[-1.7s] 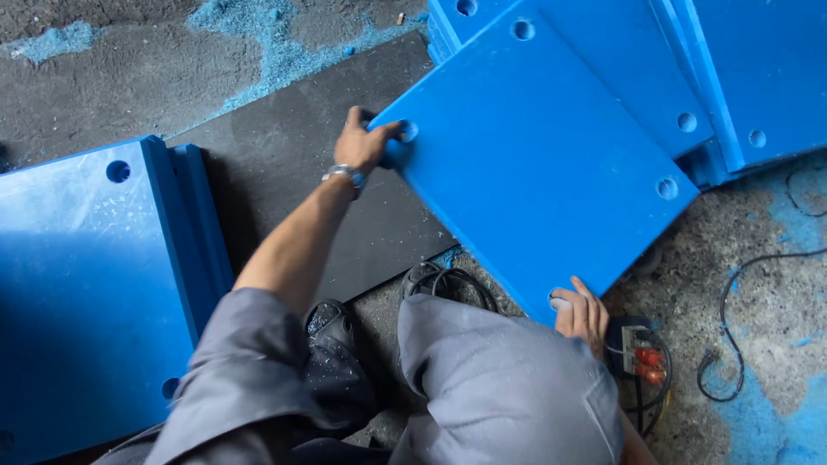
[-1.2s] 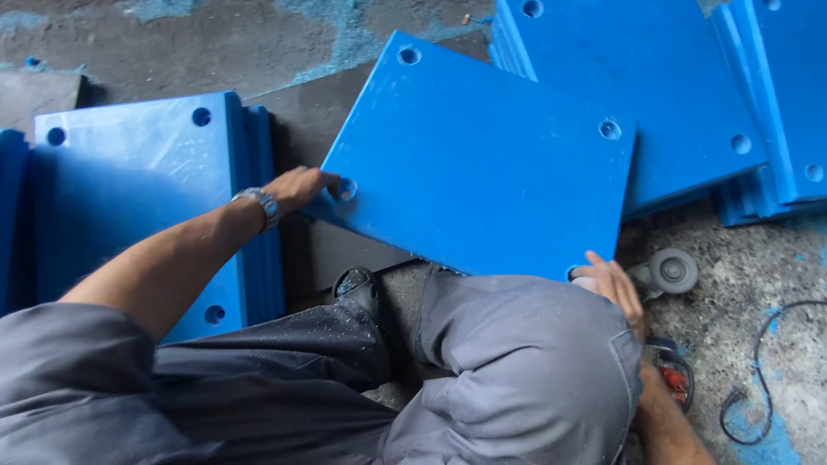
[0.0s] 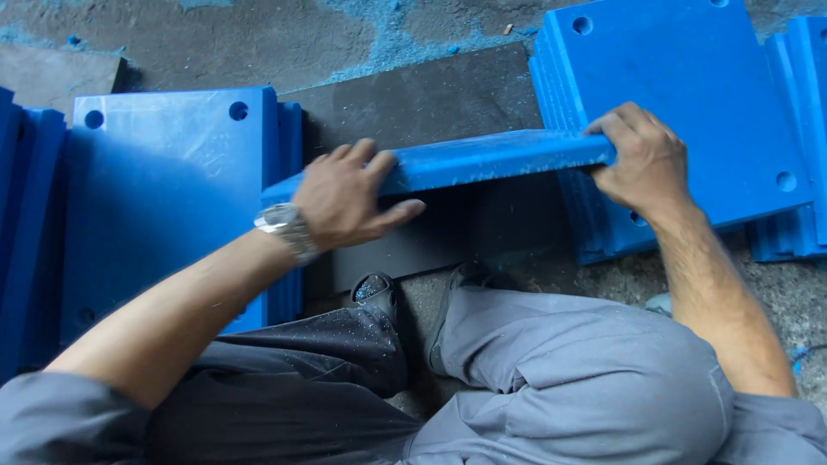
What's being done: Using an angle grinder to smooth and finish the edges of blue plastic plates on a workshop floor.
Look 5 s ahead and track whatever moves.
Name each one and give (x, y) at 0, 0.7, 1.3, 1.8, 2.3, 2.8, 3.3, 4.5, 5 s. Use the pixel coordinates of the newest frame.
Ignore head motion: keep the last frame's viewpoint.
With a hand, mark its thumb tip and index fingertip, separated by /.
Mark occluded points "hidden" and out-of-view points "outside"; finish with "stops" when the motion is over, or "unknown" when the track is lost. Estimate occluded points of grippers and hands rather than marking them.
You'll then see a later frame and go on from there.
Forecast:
blue plastic plate with corner holes: (446, 165) (433, 133) (444, 127) (443, 138) (432, 140) (429, 147) (433, 159) stops
grey and teal corded angle grinder: (659, 307) (653, 311) (657, 296) outside outside (693, 214) (672, 208) (659, 213) (628, 215)
left hand: (410, 202)/(380, 161) (406, 155)/(380, 116) (411, 153)/(385, 119) (416, 155)/(398, 115) (413, 161)/(404, 115) (413, 170)/(399, 132) (412, 183)/(403, 150) (414, 177)/(408, 139) (415, 175)/(408, 139)
right hand: (598, 158)/(593, 136) (584, 289)/(622, 297) (611, 297)/(642, 325) (781, 262)/(803, 250) outside (658, 228)/(662, 204) (637, 217)/(641, 206) (628, 215)/(627, 211) (598, 221)/(602, 211)

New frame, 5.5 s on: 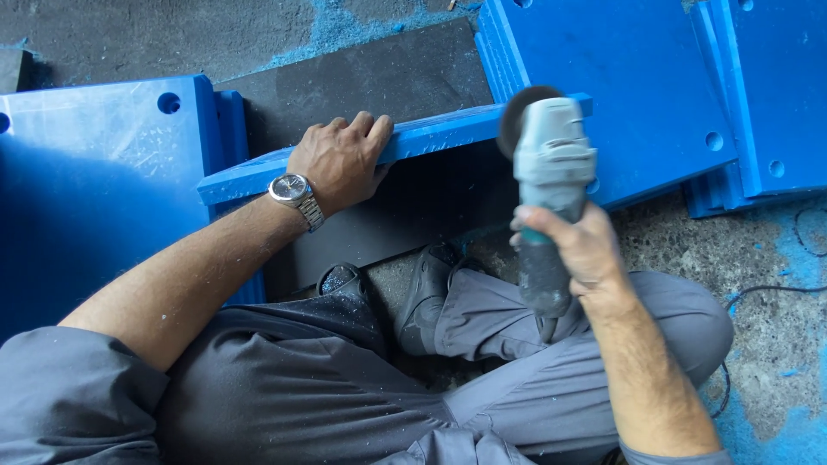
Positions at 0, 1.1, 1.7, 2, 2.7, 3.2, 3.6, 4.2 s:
blue plastic plate with corner holes: (401, 142) (411, 141) (398, 125) (401, 124) (388, 121) (389, 121) (393, 114) (385, 133)
grey and teal corded angle grinder: (550, 200) (606, 189) (530, 186) (471, 195) (449, 193) (448, 195) (459, 191) (395, 222)
left hand: (384, 168)/(381, 124) (386, 164)/(382, 121) (336, 157)/(316, 123) (329, 168)/(299, 128) (317, 165)/(281, 128) (316, 166)/(277, 131) (313, 164)/(278, 115) (280, 178)/(232, 157)
right hand: (527, 214)/(529, 203) (592, 189)/(583, 186) (509, 193)/(512, 183) (449, 209)/(458, 192) (428, 210)/(440, 195) (426, 211)/(439, 196) (434, 210)/(446, 194) (370, 246)/(390, 216)

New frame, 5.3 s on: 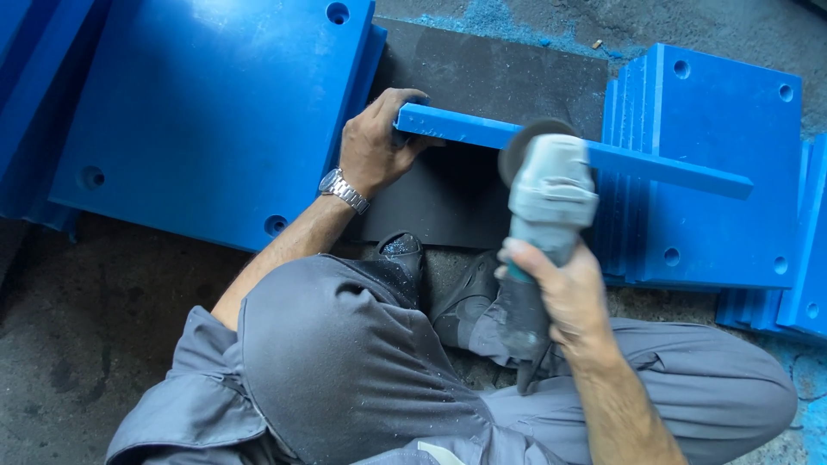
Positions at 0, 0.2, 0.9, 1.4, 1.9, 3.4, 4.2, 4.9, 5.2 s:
blue plastic plate with corner holes: (571, 150) (573, 153) (572, 153) (572, 155) (580, 161) (562, 122) (572, 133) (579, 128) (575, 124)
grey and teal corded angle grinder: (543, 239) (480, 219) (471, 228) (456, 222) (502, 241) (792, 261) (724, 239) (780, 236) (780, 236)
left hand: (436, 138)/(421, 101) (424, 136)/(418, 98) (427, 134)/(417, 95) (422, 138)/(418, 101) (423, 145)/(423, 105) (445, 93)/(449, 50) (469, 122)/(457, 86) (479, 115)/(465, 75) (458, 109)/(446, 52)
right hand: (515, 248)/(521, 232) (455, 235)/(475, 209) (448, 238)/(465, 216) (436, 236)/(456, 210) (489, 250)/(483, 234) (727, 276)/(807, 276) (670, 259)/(738, 249) (726, 183)/(792, 157) (633, 159)/(673, 116)

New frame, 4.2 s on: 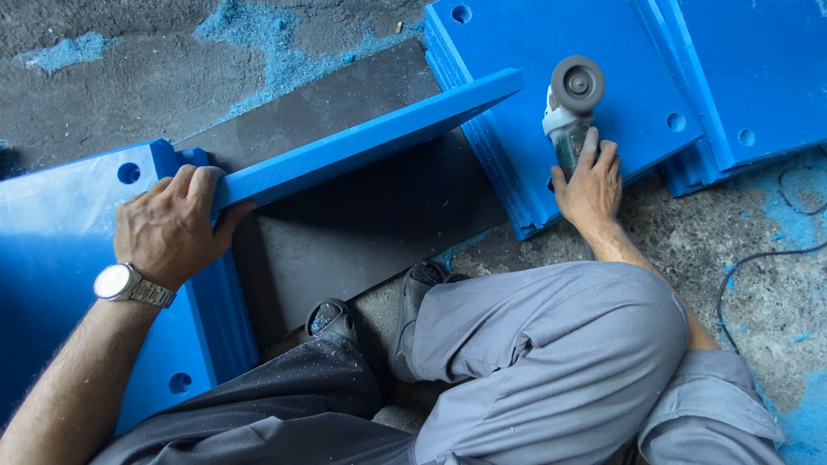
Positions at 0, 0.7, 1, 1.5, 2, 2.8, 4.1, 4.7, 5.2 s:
blue plastic plate with corner holes: (351, 149) (345, 146) (337, 145) (278, 142) (292, 120) (322, 112) (331, 170) (304, 119) (300, 130)
grey and teal corded angle grinder: (570, 136) (536, 147) (536, 147) (536, 147) (536, 147) (536, 147) (560, 130) outside (560, 162)
left hand: (245, 207)/(207, 188) (249, 195)/(206, 175) (228, 203)/(170, 172) (162, 186)/(99, 165) (313, 68)/outside (259, 149)/(209, 104) (306, 198)/(268, 176) (290, 153)/(244, 116) (283, 162)/(239, 123)
right hand: (554, 173)/(598, 129) (500, 107)/(527, 54) (423, 131)/(418, 80) (421, 106)/(432, 79) (414, 102)/(422, 66) (450, 88)/(463, 62) (540, 156)/(594, 134) (704, 1)/outside (579, 207)/(532, 173)

